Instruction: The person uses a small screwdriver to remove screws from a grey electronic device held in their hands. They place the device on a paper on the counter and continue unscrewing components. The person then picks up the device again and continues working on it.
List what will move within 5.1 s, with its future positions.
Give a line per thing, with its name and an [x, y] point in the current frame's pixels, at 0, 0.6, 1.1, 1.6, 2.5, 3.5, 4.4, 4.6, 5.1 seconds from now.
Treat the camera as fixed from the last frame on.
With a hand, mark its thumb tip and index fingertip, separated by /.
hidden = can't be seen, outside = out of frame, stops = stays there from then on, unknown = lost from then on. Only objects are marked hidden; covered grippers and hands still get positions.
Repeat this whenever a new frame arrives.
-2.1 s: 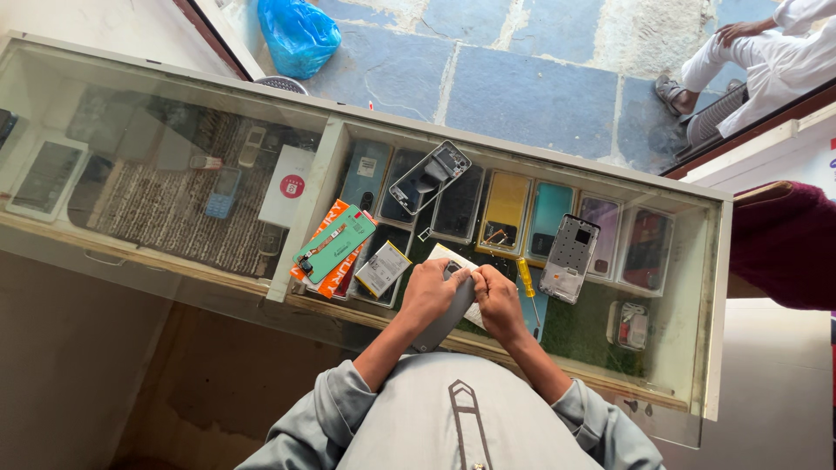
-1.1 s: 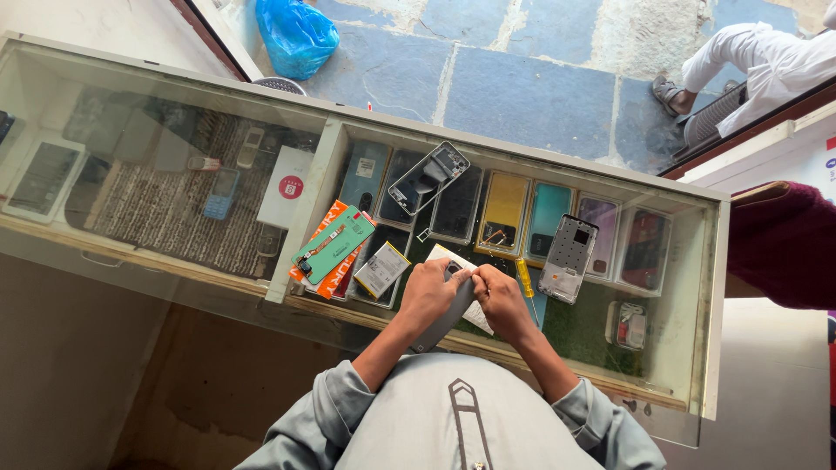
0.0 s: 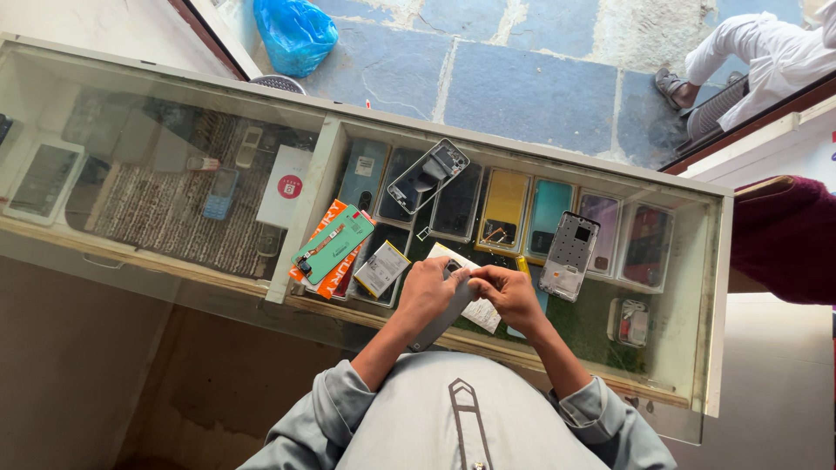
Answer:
right hand: [473, 280]/[466, 274] [471, 272]/[468, 276] [475, 269]/[471, 277] [470, 274]/[476, 280] [473, 291]/[480, 288] [501, 264]/[519, 272] [481, 264]/[481, 264] stops

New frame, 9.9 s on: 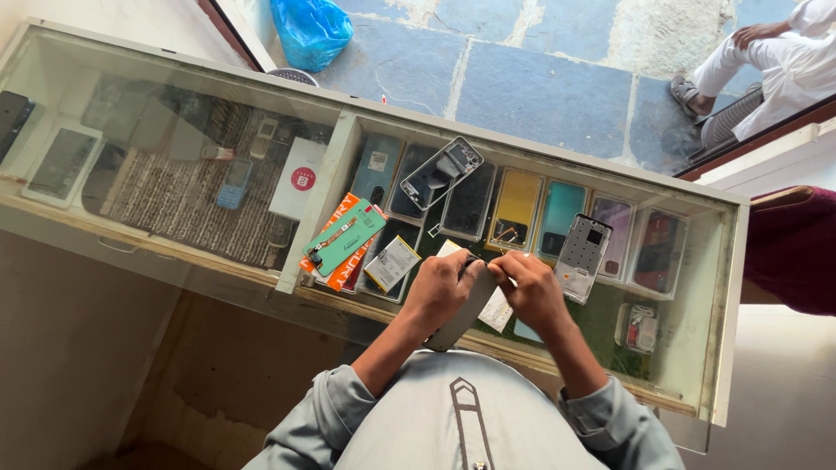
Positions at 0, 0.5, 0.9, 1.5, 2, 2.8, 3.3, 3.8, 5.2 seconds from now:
grey phone body: [464, 304] [459, 305] [456, 307] [454, 308] [451, 313] [450, 313] [445, 307] [449, 305] [458, 299]
left hand: [480, 262]/[468, 272] [478, 263]/[465, 272] [474, 267]/[462, 274] [475, 268]/[463, 276] [476, 271]/[464, 275] [475, 272]/[462, 276] [467, 265]/[457, 272] [465, 264]/[452, 274] [469, 239]/[468, 262]
right hand: [489, 269]/[494, 266] [489, 266]/[491, 273] [484, 275]/[486, 272] [483, 282]/[486, 279] [481, 274]/[492, 279] [477, 276]/[486, 279] [479, 278]/[476, 273] [480, 264]/[479, 270] [499, 253]/[490, 254]

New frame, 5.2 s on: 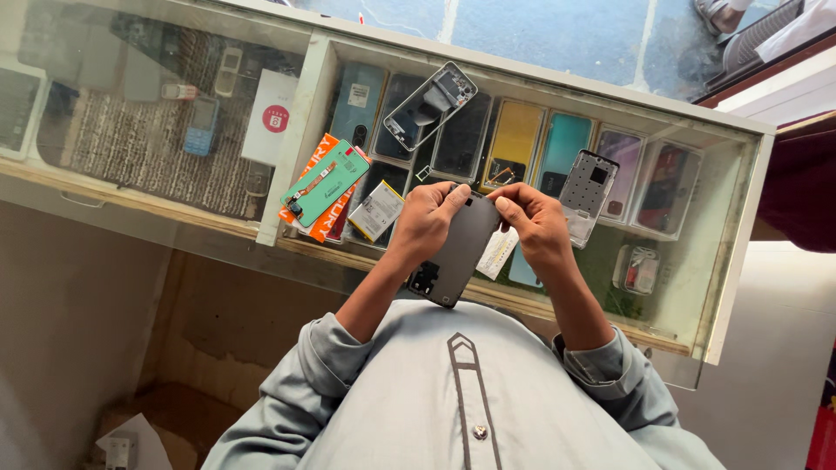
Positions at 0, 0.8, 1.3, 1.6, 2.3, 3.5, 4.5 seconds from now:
left hand: [466, 186]/[465, 211] [469, 187]/[466, 203] [476, 191]/[469, 208] [472, 190]/[464, 209] [473, 191]/[466, 210] [469, 188]/[465, 205] [476, 208]/[477, 216]

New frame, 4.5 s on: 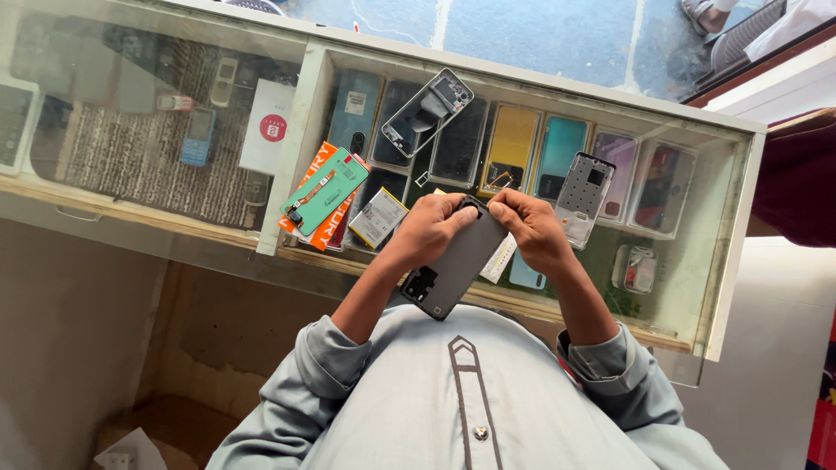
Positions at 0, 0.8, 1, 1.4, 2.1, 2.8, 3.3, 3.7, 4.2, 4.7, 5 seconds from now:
grey phone body: [455, 258] [457, 254] [440, 254] [439, 249] [451, 235] [445, 220] [445, 221] [440, 223] stops
small yellow screwdriver: hidden [531, 215] [531, 215] [531, 215] [536, 224] [538, 224] [496, 255] [496, 264] [501, 273] [495, 273] [494, 271]
white paper with yellow print: [498, 258] [498, 258] [474, 225] [460, 225] [463, 208] stops
left hand: [473, 211]/[474, 219] [459, 226]/[456, 227] [437, 222]/[435, 225] [439, 227]/[435, 225] [474, 247]/[464, 213] [476, 235]/[478, 210] [476, 234]/[477, 211] stops
right hand: [495, 205]/[493, 217] [511, 226]/[506, 225] [482, 256]/[488, 230] [483, 250]/[489, 234] [536, 226]/[541, 207] [556, 217]/[527, 227] [491, 246]/[492, 232] [486, 253]/[484, 238] stops

